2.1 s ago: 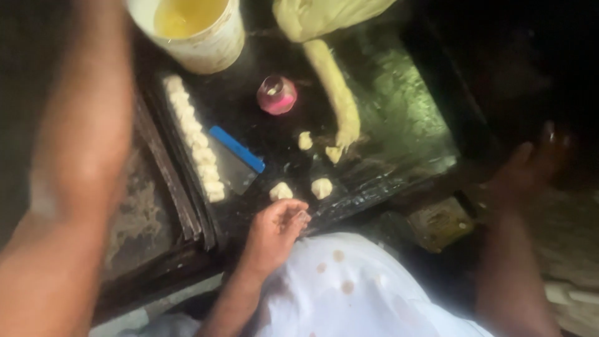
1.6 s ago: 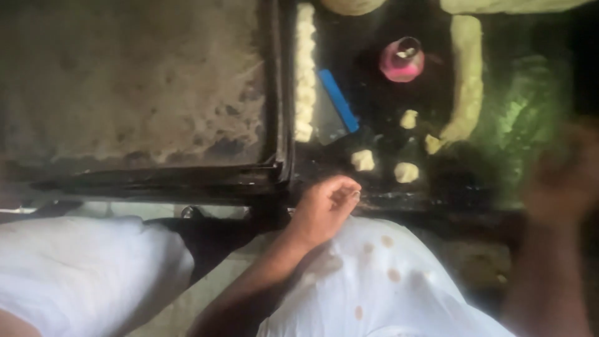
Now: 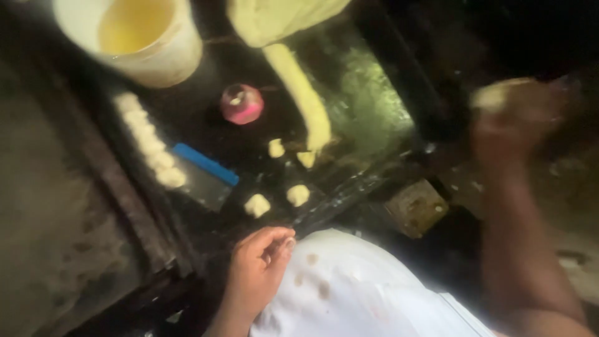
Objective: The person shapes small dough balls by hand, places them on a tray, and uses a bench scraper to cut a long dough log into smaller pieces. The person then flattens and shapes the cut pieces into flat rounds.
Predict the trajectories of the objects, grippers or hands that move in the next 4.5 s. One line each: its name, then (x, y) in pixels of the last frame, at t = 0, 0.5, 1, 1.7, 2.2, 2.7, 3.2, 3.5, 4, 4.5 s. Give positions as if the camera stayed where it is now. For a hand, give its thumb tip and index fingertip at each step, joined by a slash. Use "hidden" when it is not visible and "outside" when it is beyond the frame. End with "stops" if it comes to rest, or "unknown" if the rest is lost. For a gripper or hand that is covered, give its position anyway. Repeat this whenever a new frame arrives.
clump of small dough balls: (498, 95) (458, 124) (447, 140) (467, 144) stops
clump of small dough balls: (166, 169) (166, 169) (166, 169) (166, 169) (166, 169) (165, 173) (418, 63) (498, 119) (492, 123) hidden
left hand: (289, 243)/(289, 235) (310, 228)/(310, 216) (322, 223)/(319, 214) (302, 237)/(296, 226) (258, 287)/(249, 276) (234, 307)/(227, 294) (277, 271)/(274, 257) (317, 245)/(314, 234) (344, 235)/(341, 223) (309, 244)/(303, 236)
right hand: (456, 122)/(465, 115) (478, 110)/(476, 98) (458, 137)/(454, 135) (466, 139)/(457, 120) (258, 199)/(241, 186) (181, 171)/(171, 164) (429, 47)/(407, 53) (556, 82)/(540, 80) (500, 114)/(491, 112) (449, 98)/(440, 97)

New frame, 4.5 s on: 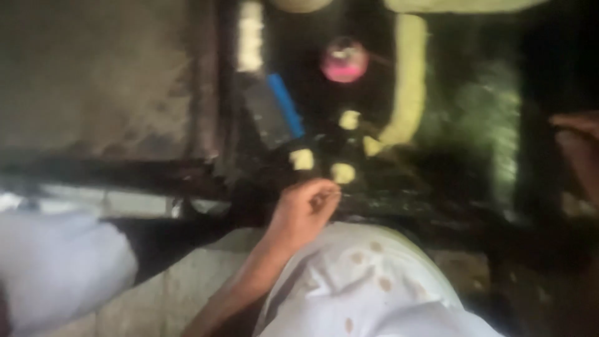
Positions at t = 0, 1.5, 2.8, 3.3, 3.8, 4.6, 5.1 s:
clump of small dough balls: (250, 51) outside outside hidden hidden hidden hidden
clump of small dough balls: (251, 17) (251, 17) (251, 17) (251, 17) (251, 17) (272, 88) outside
left hand: (336, 196)/(334, 188) (322, 204)/(324, 193) (340, 212)/(344, 201) (320, 219)/(322, 207) (259, 230)/(259, 220) (230, 232)/(232, 223) (301, 229)/(307, 218)
right hand: (566, 135)/(555, 130) outside outside outside (287, 114)/(284, 99) (293, 83)/(297, 69) (593, 126)/(590, 109)

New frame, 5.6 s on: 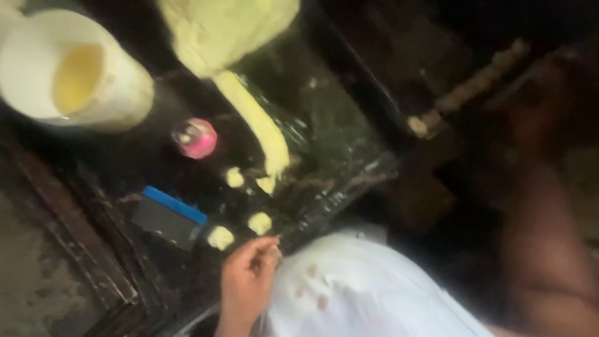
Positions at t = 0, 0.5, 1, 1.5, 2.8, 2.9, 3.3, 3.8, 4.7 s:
clump of small dough balls: (512, 54) (488, 51) hidden hidden (508, 56) stops
small dough ball: (259, 223) (259, 223) (259, 223) (259, 223) (405, 111) (406, 115) (393, 117) stops
small dough ball: (220, 237) (220, 237) (220, 237) (220, 237) (220, 250) (219, 251) (283, 233) (463, 80) (380, 79)
left hand: (273, 255)/(273, 245) (299, 249)/(297, 238) (295, 246)/(292, 237) (216, 310)/(210, 304) (222, 259)/(211, 239) (221, 259)/(211, 239) (279, 241)/(270, 218) (302, 222)/(291, 201) (239, 270)/(233, 260)
right hand: (533, 77)/(529, 70) (509, 36)/(502, 30) (424, 123)/(417, 117) (257, 259)/(245, 253) (409, 103)/(404, 94) (405, 111)/(399, 102) (347, 208)/(332, 182) (455, 100)/(468, 82) (417, 111)/(414, 103)

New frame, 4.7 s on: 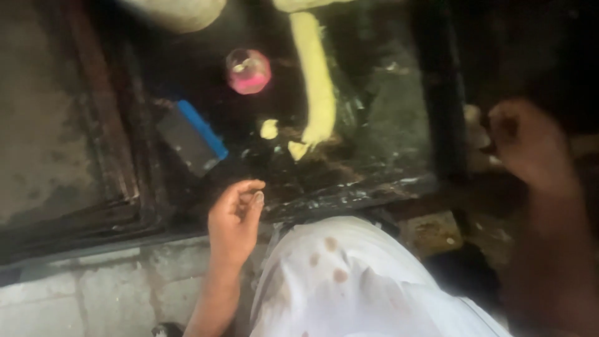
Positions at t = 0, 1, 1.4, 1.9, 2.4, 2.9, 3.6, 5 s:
bench scraper with blue handle: (192, 138) (192, 138) (192, 138) (192, 138) (192, 138) (192, 138) (192, 138) (193, 107)
long dough log: (315, 77) (353, 96) (402, 135) (358, 137) (363, 127) (361, 117) (342, 130) (334, 142)
left hand: (262, 196)/(260, 184) (320, 156)/(308, 124) (324, 163)/(328, 138) (326, 160)/(319, 133) (314, 159)/(314, 140) (297, 156)/(295, 139) (262, 163)/(261, 152) (242, 218)/(225, 191)
right hand: (498, 123)/(499, 114) (361, 118)/(371, 91) (476, 124)/(488, 96) (398, 140)/(408, 110) (366, 148)/(381, 113) (329, 160)/(339, 123) (280, 187)/(282, 146) (217, 140)/(199, 91)

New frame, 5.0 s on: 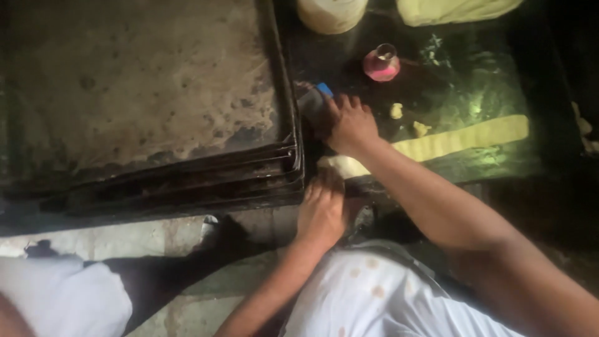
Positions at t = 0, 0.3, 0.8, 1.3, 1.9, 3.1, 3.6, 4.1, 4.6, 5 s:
bench scraper with blue handle: (315, 101) (327, 98) (372, 158) (425, 153) (529, 123) (448, 44) outside (494, 42) (486, 87) (486, 87)
cut dough piece: hidden hidden hidden (342, 174) (342, 174) (342, 174) (342, 174) (342, 174) (342, 174) (355, 180)
left hand: (344, 201)/(337, 173) (342, 201)/(334, 183) (327, 206)/(324, 190) (333, 200)/(330, 186) (346, 183)/(342, 165) (348, 172)/(341, 157) (347, 174)/(339, 159) (341, 178)/(334, 162) (333, 203)/(329, 181) (332, 211)/(330, 197)
right hand: (324, 133)/(325, 89) (333, 119)/(330, 80) (382, 157)/(391, 141) (445, 147)/(453, 132) (521, 122)/(532, 115) (456, 53)/(468, 49) outside (485, 53)/(499, 37) (380, 151)/(370, 135) (357, 176)/(361, 169)

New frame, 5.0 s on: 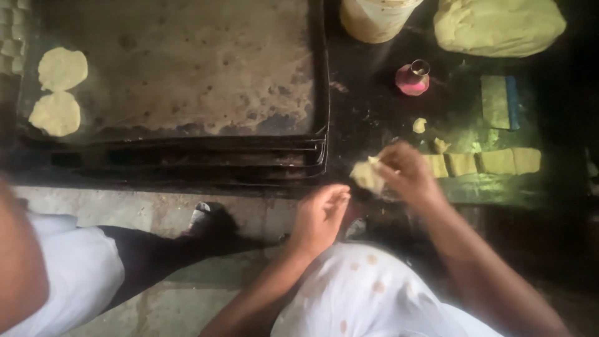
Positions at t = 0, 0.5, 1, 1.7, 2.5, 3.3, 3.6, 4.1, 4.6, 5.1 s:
cut dough piece: (369, 175) (386, 193) (411, 189) (432, 180) (385, 143) (381, 122) (429, 126) (431, 135) (478, 147) (478, 143)
small dough scrap: (419, 124) (419, 124) (419, 124) (419, 124) (415, 144) (412, 152) hidden hidden hidden hidden
left hand: (347, 200)/(346, 187) (386, 202)/(394, 191) (413, 184)/(415, 176) (434, 184)/(438, 175) (398, 148)/(395, 133) (387, 125)/(388, 114) (428, 137)/(439, 120) (440, 139)/(439, 130) (434, 145)/(422, 113) (405, 154)/(404, 144)
right hand: (373, 171)/(378, 164) (394, 185)/(391, 175) (422, 205)/(428, 194) (452, 179)/(455, 170) (428, 146)/(430, 137) (428, 152)/(417, 146) (443, 153)/(450, 134) (451, 162)/(454, 149) (497, 140)/(506, 119) (482, 150)/(488, 129)

